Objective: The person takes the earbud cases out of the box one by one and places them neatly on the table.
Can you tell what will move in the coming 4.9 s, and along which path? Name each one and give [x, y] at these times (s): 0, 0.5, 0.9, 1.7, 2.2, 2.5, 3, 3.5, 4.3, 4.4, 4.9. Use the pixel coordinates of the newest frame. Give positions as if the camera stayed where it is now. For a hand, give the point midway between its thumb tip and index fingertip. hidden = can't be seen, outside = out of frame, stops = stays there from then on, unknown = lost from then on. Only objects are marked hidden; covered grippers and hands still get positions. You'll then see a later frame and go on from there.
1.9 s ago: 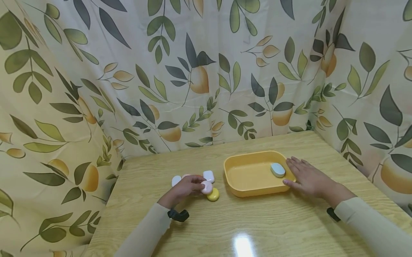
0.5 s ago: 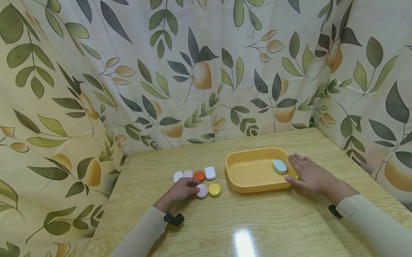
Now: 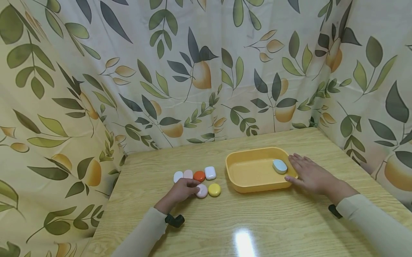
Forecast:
left hand: [208, 187] [207, 187] [207, 188] [209, 179] [229, 170] [241, 168] [257, 162] [266, 162] [270, 159] [271, 159] [275, 160]

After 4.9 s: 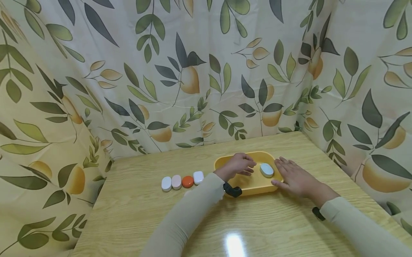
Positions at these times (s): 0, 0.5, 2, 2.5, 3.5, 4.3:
left hand: [262, 163] [266, 164] [271, 166] [272, 165] [275, 166] [275, 163]

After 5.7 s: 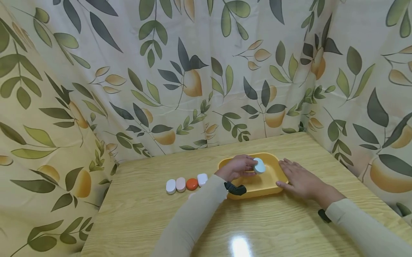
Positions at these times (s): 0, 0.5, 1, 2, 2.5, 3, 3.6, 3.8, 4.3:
light blue oval earbud case: [259, 166] [256, 167] [250, 169] [235, 170] [228, 170] [221, 173] [212, 176] [211, 179] [207, 182]
left hand: [265, 162] [262, 163] [256, 165] [240, 167] [233, 166] [226, 168] [218, 172] [217, 174] [213, 178]

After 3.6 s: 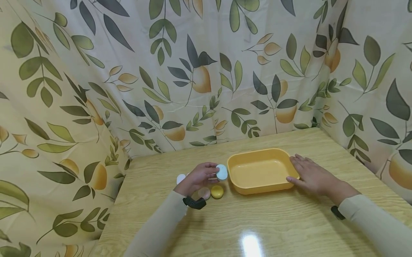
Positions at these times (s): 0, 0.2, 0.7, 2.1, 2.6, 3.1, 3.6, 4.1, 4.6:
light blue oval earbud case: [221, 172] [220, 174] [216, 178] [193, 192] [192, 194] [191, 194] [190, 194] [191, 195] hidden
left hand: [227, 168] [226, 170] [222, 173] [199, 187] [198, 189] stops

